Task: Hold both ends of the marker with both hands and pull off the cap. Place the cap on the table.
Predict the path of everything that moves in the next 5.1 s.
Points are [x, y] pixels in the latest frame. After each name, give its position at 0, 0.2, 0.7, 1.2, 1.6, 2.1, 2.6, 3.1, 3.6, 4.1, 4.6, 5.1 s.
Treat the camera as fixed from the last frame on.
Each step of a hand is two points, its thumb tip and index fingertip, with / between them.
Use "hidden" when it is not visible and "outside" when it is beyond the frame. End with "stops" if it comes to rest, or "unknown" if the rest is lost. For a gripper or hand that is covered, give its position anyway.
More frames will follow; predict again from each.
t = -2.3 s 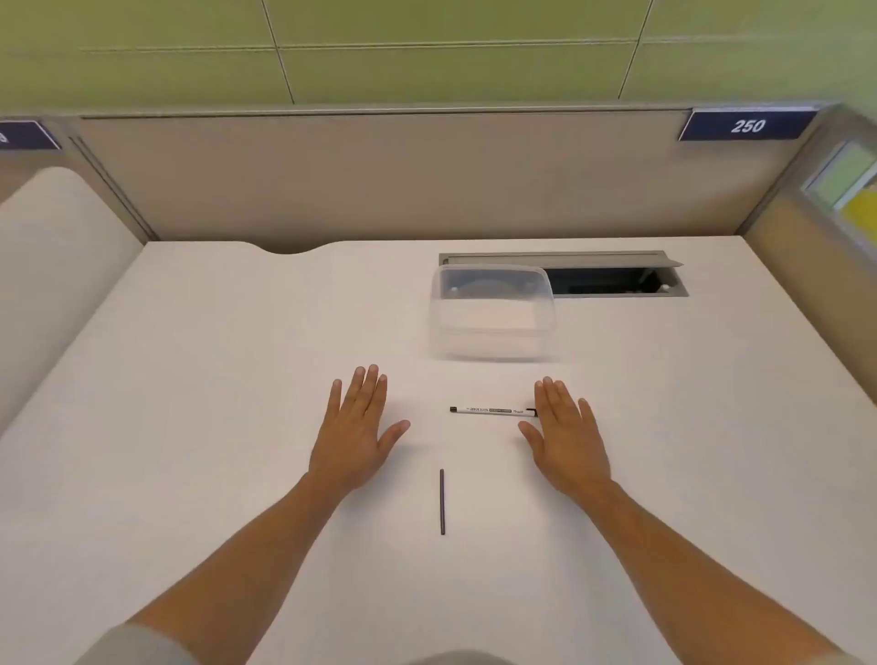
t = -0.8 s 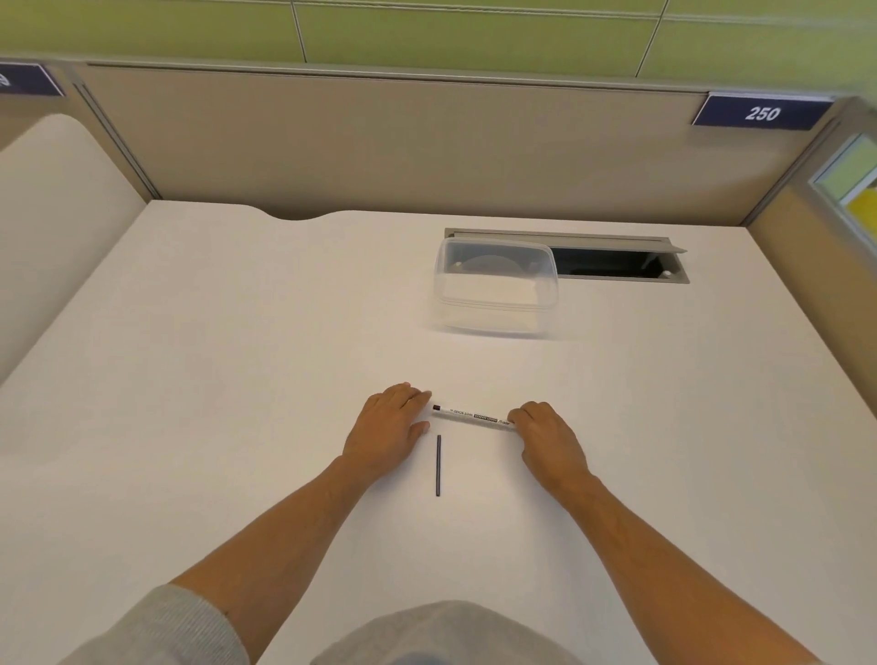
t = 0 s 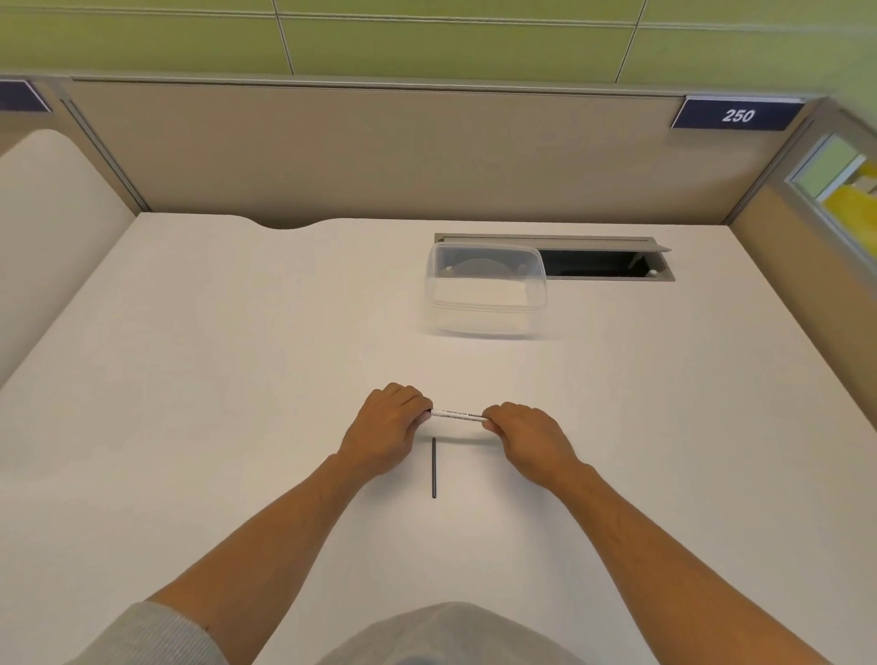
white marker with black clip end: [466, 417] [466, 414] [462, 414] [462, 414] [462, 417] [463, 418] [463, 418] [461, 420] [463, 422] [475, 418] [482, 421] [484, 425]
short black marker cap: hidden hidden hidden hidden [423, 416] hidden hidden hidden hidden [419, 414] [401, 415] [390, 432]
left hand: [419, 410]/[424, 414] [421, 410]/[424, 414] [417, 406]/[413, 431] [421, 406]/[420, 416] [419, 400]/[409, 429] [421, 412]/[420, 428] [425, 410]/[422, 432] [421, 402]/[406, 435] [421, 415]/[420, 430] [407, 398]/[401, 434] [391, 417]/[396, 419] [390, 438]/[383, 443]

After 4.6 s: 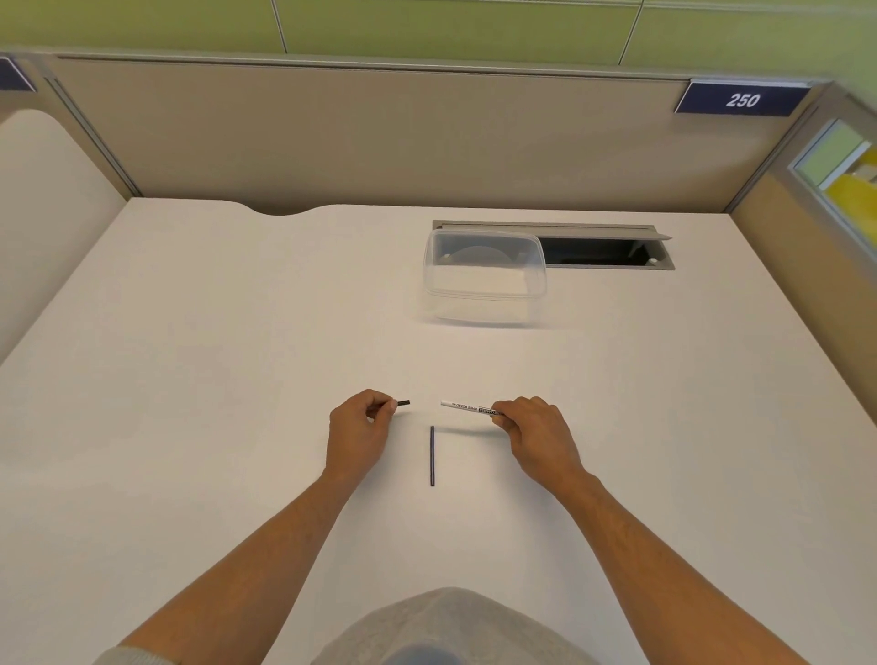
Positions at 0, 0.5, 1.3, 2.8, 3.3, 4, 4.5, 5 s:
white marker with black clip end: [481, 410] [482, 413] [490, 403] [495, 402] [490, 403] [511, 395] [536, 406] [546, 412]
short black marker cap: [399, 403] [388, 420] stops
left hand: [389, 406]/[394, 407] [388, 427]/[381, 431] [403, 442]/[376, 405] [404, 449]/[375, 405] [404, 448]/[375, 405] [404, 450]/[375, 406] [411, 434]/[406, 423] [482, 428]/[483, 420]
right hand: [500, 413]/[494, 414] [501, 418]/[495, 417] [509, 422]/[485, 414] [492, 405]/[486, 420] [487, 406]/[485, 421] [502, 395]/[496, 409] [529, 401]/[518, 408] [535, 406]/[525, 413]

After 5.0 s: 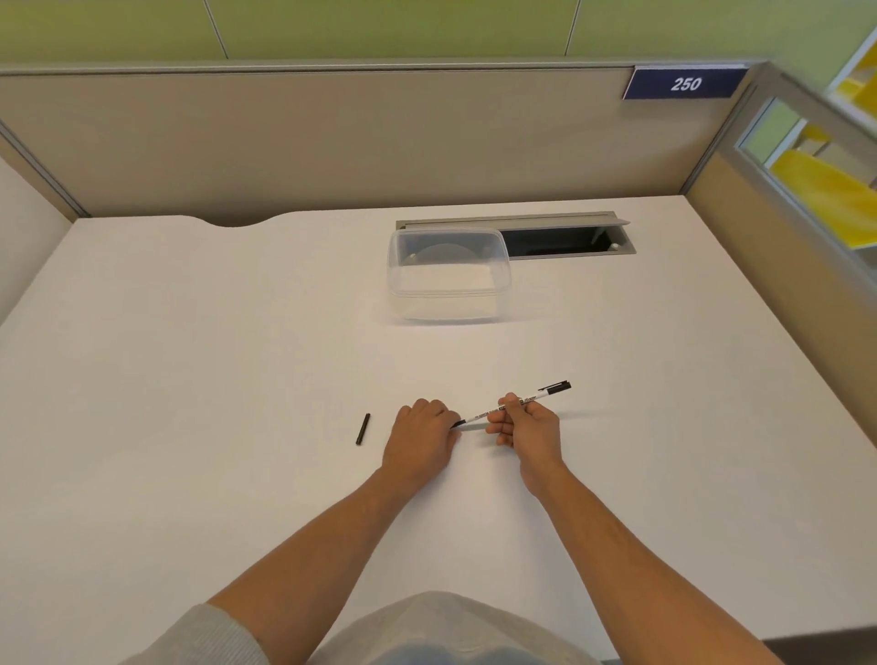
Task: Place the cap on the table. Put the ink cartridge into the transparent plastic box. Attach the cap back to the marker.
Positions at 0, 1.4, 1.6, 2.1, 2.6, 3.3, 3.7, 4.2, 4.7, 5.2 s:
white marker with black clip end: [518, 404] [493, 358] [491, 351] [491, 353] [496, 378] [498, 410] [499, 417] [489, 413] stops
thin dark ink cartridge: [459, 424] [425, 263] [432, 263] [423, 281] stops
thin dark ink cartridge: [409, 458] [409, 458] [409, 458] [409, 458] [409, 458] [403, 454] [404, 449] [402, 412] [402, 403] [417, 401]
left hand: [456, 426]/[458, 418] [431, 263]/[422, 255] [432, 268]/[425, 265] [417, 255]/[419, 264] [399, 372]/[389, 385] [394, 446]/[395, 454] [405, 440]/[394, 452] [393, 406]/[392, 415] [389, 399]/[393, 405] [408, 401]/[414, 403]
right hand: [507, 399]/[498, 407] [490, 348]/[474, 363] [487, 342]/[471, 357] [488, 343]/[471, 357] [490, 369]/[476, 382] [493, 400]/[478, 413] [494, 407]/[479, 420] [482, 404]/[467, 413] [480, 401]/[465, 408] [485, 398]/[469, 404]

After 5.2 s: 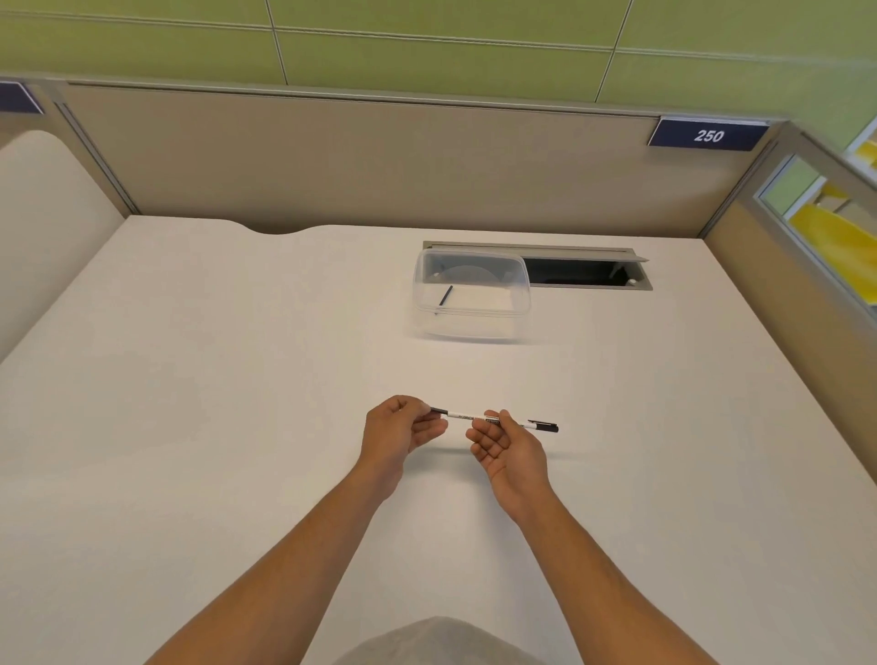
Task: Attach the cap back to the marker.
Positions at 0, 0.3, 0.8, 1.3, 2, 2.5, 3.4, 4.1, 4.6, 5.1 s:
white marker with black clip end: [502, 421] [496, 419] [490, 421] [493, 420] [495, 420] [491, 421] [478, 420] [467, 417] [458, 425] [454, 428]
short black marker cap: [379, 430] [379, 430] [379, 430] [378, 432] [422, 427] [424, 419] hidden hidden hidden hidden
left hand: [425, 409]/[430, 411] [441, 412]/[460, 415] [432, 427]/[437, 408] [378, 434]/[367, 429] [407, 425]/[413, 431] [409, 417]/[414, 422] [421, 421]/[425, 425] [411, 415]/[418, 415] stops
right hand: [498, 413]/[483, 417] [491, 410]/[475, 413] [487, 412]/[470, 417] [490, 412]/[475, 416] [491, 413]/[476, 417] [488, 412]/[473, 417] [476, 410]/[459, 418] [472, 410]/[483, 404] [456, 426]/[450, 418] [457, 426]/[449, 427]

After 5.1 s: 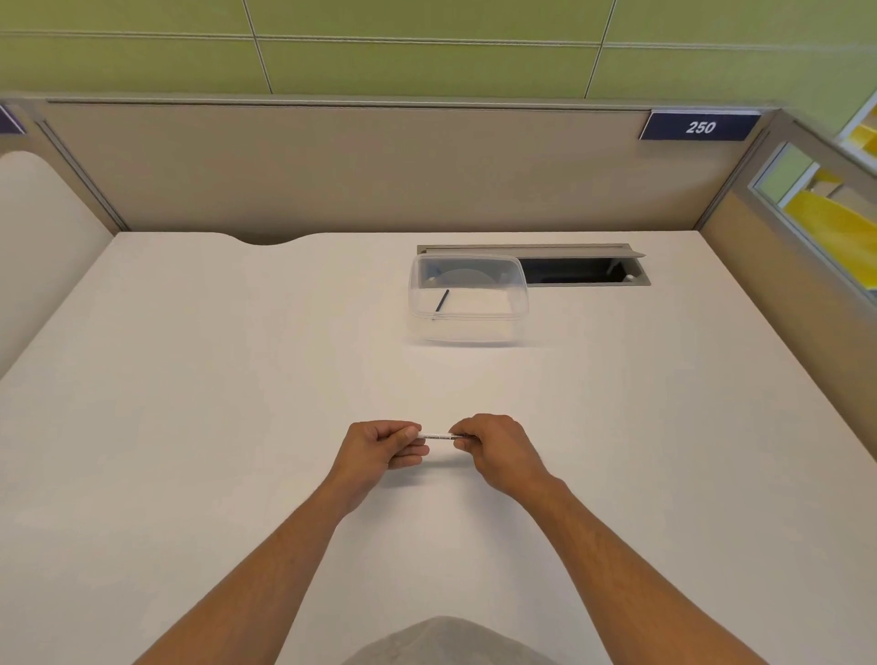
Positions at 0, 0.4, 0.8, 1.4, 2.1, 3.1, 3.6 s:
white marker with black clip end: [456, 437] [457, 438] [454, 439] [454, 434] [457, 439] [464, 393] [467, 391]
left hand: [414, 430]/[422, 431] [420, 432]/[427, 434] [419, 431]/[427, 435] [401, 426]/[417, 425] [409, 430]/[422, 432] [419, 394]/[424, 390] [418, 403]/[415, 387]
right hand: [460, 436]/[451, 436] [461, 439]/[452, 439] [460, 442]/[453, 442] [468, 437]/[466, 444] [471, 443]/[469, 447] [490, 392]/[485, 387] [497, 392]/[499, 377]

